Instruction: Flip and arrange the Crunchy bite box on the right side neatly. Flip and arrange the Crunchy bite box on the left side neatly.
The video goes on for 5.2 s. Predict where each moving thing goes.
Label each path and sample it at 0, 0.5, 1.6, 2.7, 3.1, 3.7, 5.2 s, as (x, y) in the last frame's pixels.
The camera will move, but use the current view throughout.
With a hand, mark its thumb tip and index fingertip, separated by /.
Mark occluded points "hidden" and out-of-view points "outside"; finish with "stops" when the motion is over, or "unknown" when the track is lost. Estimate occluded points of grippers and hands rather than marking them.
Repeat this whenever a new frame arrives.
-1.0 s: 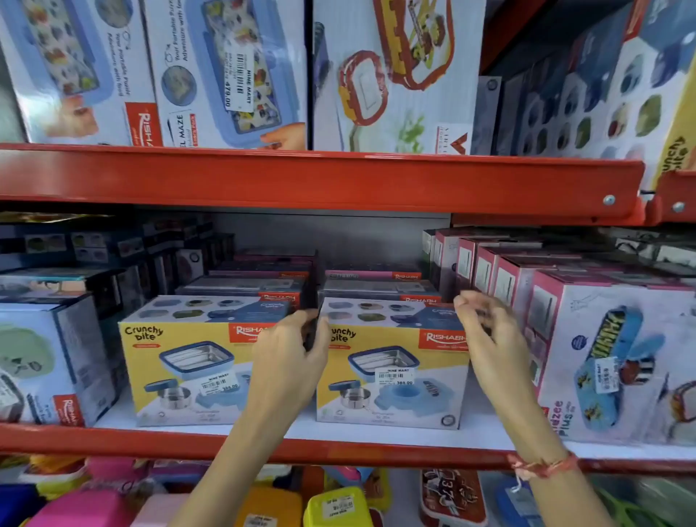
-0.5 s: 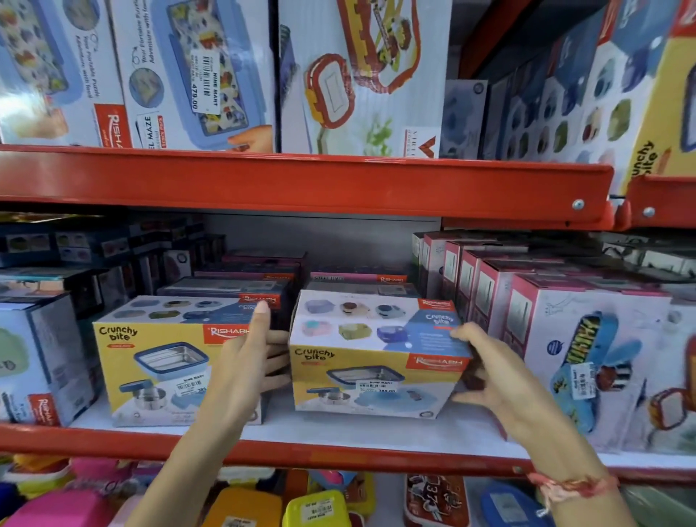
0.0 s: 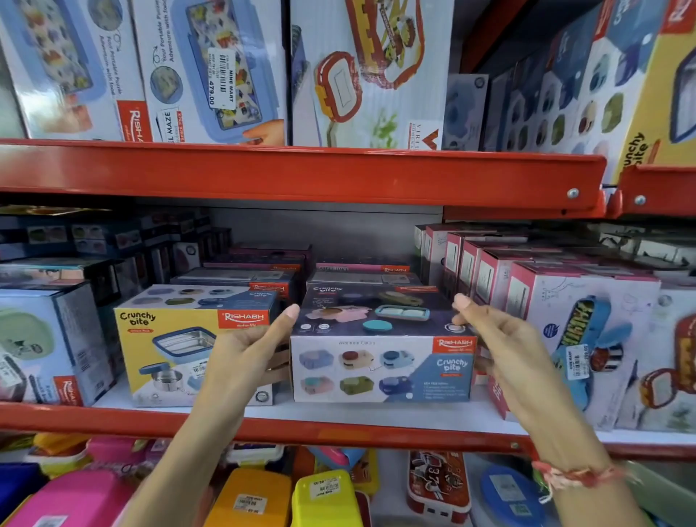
Crunchy bite lunchbox carton: (383, 350) (375, 335) (366, 342) stops
Crunchy bite lunchbox carton: (190, 346) (190, 346) (190, 346) (190, 346) (176, 344) (142, 358) (203, 344)
left hand: (298, 309)/(308, 334) (302, 379)/(291, 325) (300, 379)/(291, 332) (99, 324)/(107, 322) (55, 312)/(96, 348) outside/(40, 300) (133, 393)/(117, 326)
right hand: (455, 302)/(448, 325) (431, 364)/(451, 301) (411, 375)/(436, 329) (241, 290)/(269, 317) (257, 289)/(245, 316) (233, 292)/(218, 322) (234, 341)/(264, 310)

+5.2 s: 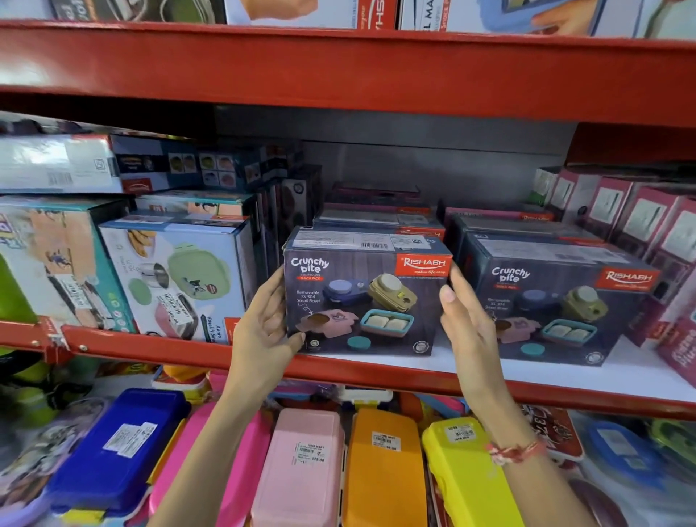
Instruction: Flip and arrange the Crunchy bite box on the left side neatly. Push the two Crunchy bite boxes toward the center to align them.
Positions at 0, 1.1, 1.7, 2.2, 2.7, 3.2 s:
Crunchy bite lunchbox carton: (551, 300) (551, 300) (551, 300) (551, 300) (551, 300) (573, 324)
left hand: (305, 338)/(288, 269) (235, 305)/(284, 274) (258, 318)/(271, 296) (474, 326)/(492, 314) (523, 323)/(484, 292) (516, 349)/(492, 310)
right hand: (439, 293)/(446, 259) (513, 349)/(450, 296) (527, 344)/(469, 304) (666, 348)/(610, 329) (681, 339)/(658, 301) outside/(691, 323)

